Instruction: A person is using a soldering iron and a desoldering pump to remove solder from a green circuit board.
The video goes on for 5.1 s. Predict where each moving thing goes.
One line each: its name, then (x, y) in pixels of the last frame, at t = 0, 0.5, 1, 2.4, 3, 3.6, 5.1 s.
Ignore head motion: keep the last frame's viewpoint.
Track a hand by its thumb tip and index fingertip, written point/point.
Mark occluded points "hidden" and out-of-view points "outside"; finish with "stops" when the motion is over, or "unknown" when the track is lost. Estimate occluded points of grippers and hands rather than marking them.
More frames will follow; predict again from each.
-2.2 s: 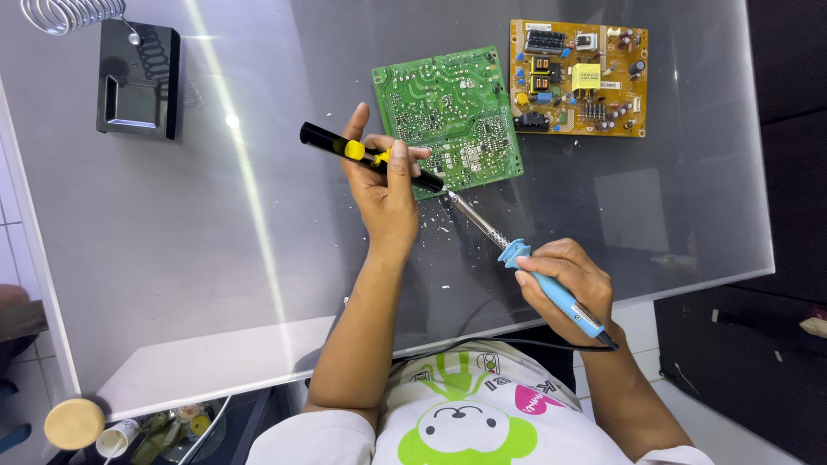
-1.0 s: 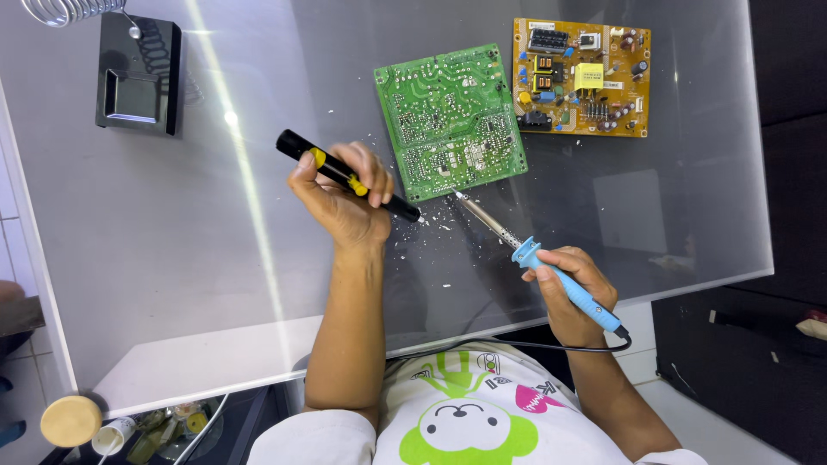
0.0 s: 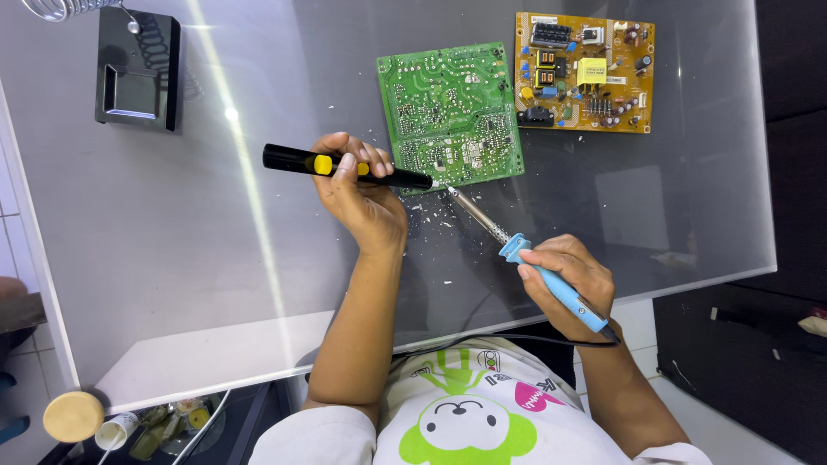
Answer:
black and yellow desoldering pump: (351, 168) (363, 168) (422, 181) (342, 173) (350, 168) (360, 169) (333, 177)
blue soldering iron: (531, 262) (527, 265) (563, 253) (539, 259) (538, 258) (535, 256) (537, 263)
left hand: (350, 155)/(340, 139) (373, 156)/(357, 139) (442, 165)/(431, 139) (310, 161)/(326, 150) (344, 158)/(345, 145) (366, 156)/(351, 143) (299, 155)/(295, 135)
right hand: (523, 267)/(522, 256) (514, 272)/(513, 263) (567, 253)/(563, 242) (537, 260)/(536, 251) (533, 258)/(533, 250) (530, 260)/(528, 251) (537, 267)/(538, 255)

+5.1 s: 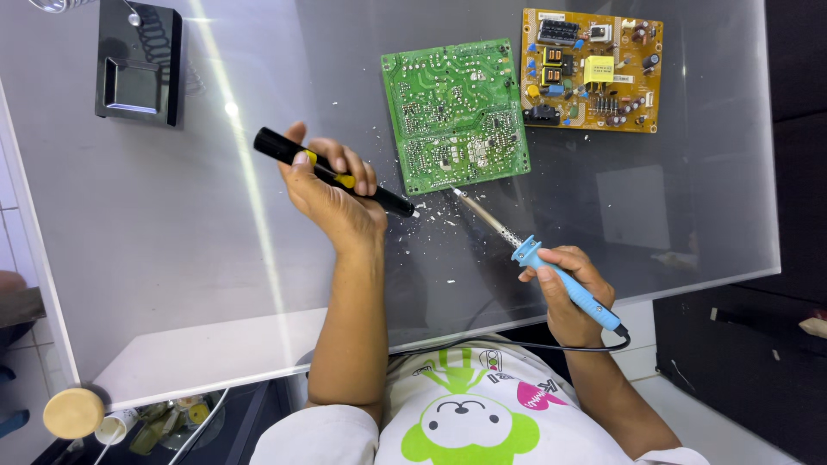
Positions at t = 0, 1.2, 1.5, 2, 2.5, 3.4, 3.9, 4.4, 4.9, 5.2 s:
black and yellow desoldering pump: (336, 174) (312, 139) (302, 144) (396, 148) (380, 139) stops
left hand: (302, 151)/(298, 131) (299, 125)/(291, 93) (317, 123)/(294, 105) (408, 159)/(383, 127) (394, 146)/(381, 125) (402, 137)/(398, 133) stops
right hand: (542, 267)/(542, 255) (537, 267)/(537, 253) (536, 269)/(538, 256) (535, 272)/(537, 261) (528, 269)/(531, 257) (528, 262)/(530, 250) (527, 263)/(531, 250) (526, 262)/(529, 249) (528, 261)/(530, 249) (522, 261)/(523, 246)

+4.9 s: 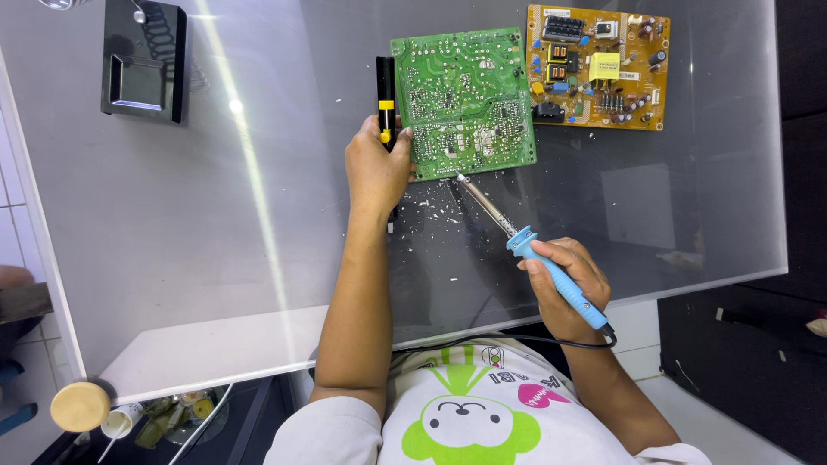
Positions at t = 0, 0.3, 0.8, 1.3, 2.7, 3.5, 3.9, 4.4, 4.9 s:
black and yellow desoldering pump: (386, 136) (386, 135) (357, 126) (379, 103) (333, 153) (328, 148) (332, 145) (360, 136) (376, 137)
left hand: (406, 133)/(402, 130) (406, 132)/(401, 128) (371, 103)/(374, 100) (398, 105)/(376, 63) (262, 143)/(351, 180) (281, 131)/(307, 118) (287, 133)/(319, 116) (364, 118)/(355, 105) (390, 122)/(373, 105)
right hand: (531, 257)/(534, 245) (526, 257)/(527, 241) (521, 261)/(517, 249) (520, 265)/(521, 250) (544, 263)/(546, 250) (534, 257)/(536, 245) (534, 257)/(535, 245) (523, 264)/(522, 250) (520, 267)/(518, 255)

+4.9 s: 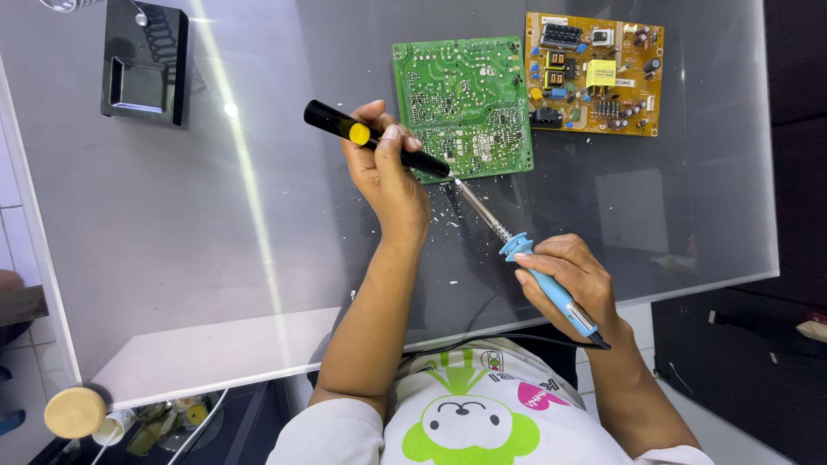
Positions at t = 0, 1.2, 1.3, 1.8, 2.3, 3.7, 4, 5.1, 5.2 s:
black and yellow desoldering pump: (379, 142) (348, 157) (343, 159) (357, 149) (375, 144) (344, 165) (332, 159) (361, 143) (363, 143)
left hand: (393, 127)/(376, 110) (315, 137)/(349, 116) (321, 142)/(321, 119) (338, 136)/(343, 120) (389, 129)/(367, 110) (257, 160)/(358, 184) (302, 135)/(302, 115) (355, 124)/(352, 109) (359, 123)/(355, 110)
right hand: (521, 271)/(518, 259) (532, 264)/(536, 248) (531, 263)/(534, 248) (529, 261)/(530, 248) stops

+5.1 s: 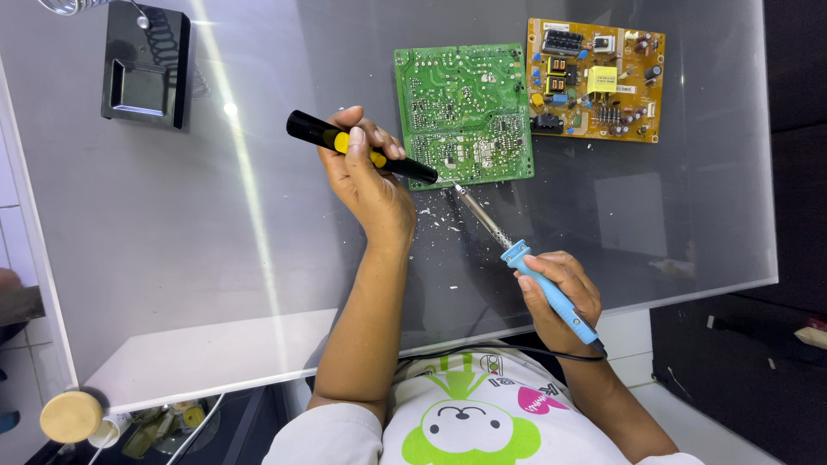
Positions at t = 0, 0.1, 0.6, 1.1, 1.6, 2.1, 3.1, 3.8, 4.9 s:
black and yellow desoldering pump: (363, 149) (365, 149) (375, 146) (380, 146) (449, 143) (354, 167) (360, 144) (372, 129) (362, 151)
blue soldering iron: (530, 267) (530, 267) (539, 258) (537, 262) (568, 248) (541, 267) (533, 266) (533, 265) (550, 265)
left hand: (358, 130)/(355, 115) (362, 129)/(357, 116) (392, 132)/(366, 112) (399, 136)/(371, 111) (466, 149)/(450, 102) (270, 153)/(361, 185) (382, 131)/(351, 108) (391, 121)/(336, 84) (309, 171)/(394, 154)
right hand: (523, 274)/(526, 259) (525, 273)/(527, 259) (535, 263)/(535, 252) (531, 273)/(528, 260) (579, 255)/(575, 235) (538, 273)/(542, 259) (528, 274)/(530, 260) (523, 275)/(525, 261) (549, 271)/(550, 257)

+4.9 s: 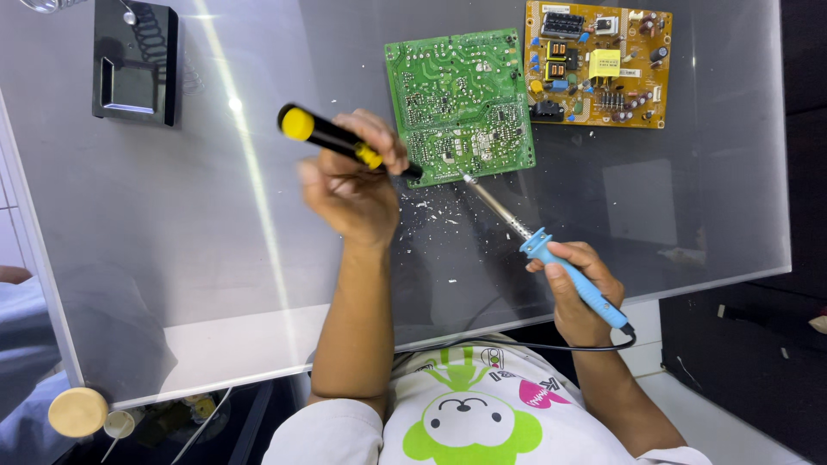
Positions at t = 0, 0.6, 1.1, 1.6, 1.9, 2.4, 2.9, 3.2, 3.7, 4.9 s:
black and yellow desoldering pump: (351, 145) (323, 157) (342, 150) (360, 144) (369, 142) (390, 142) (381, 133) (343, 163) (333, 153) (357, 123)
blue soldering iron: (550, 257) (537, 259) (535, 259) (533, 259) (532, 260) (538, 255) (566, 251) (545, 258) (544, 259) (533, 262)
left hand: (297, 167)/(385, 147) (298, 141)/(316, 138) (311, 140)/(340, 135) (351, 130)/(366, 124) (390, 131)/(377, 114) (419, 137)/(404, 115) (401, 125)/(399, 100) (256, 156)/(353, 189) (291, 126)/(294, 109) (373, 110)/(338, 74)
right hand: (549, 263)/(550, 249) (534, 265)/(536, 250) (533, 266)/(535, 252) (529, 267)/(529, 253) (526, 271)/(524, 256) (535, 262)/(533, 251) (572, 259)/(572, 241) (544, 265)/(546, 250) (540, 266)/(543, 250) (531, 270)/(530, 254)

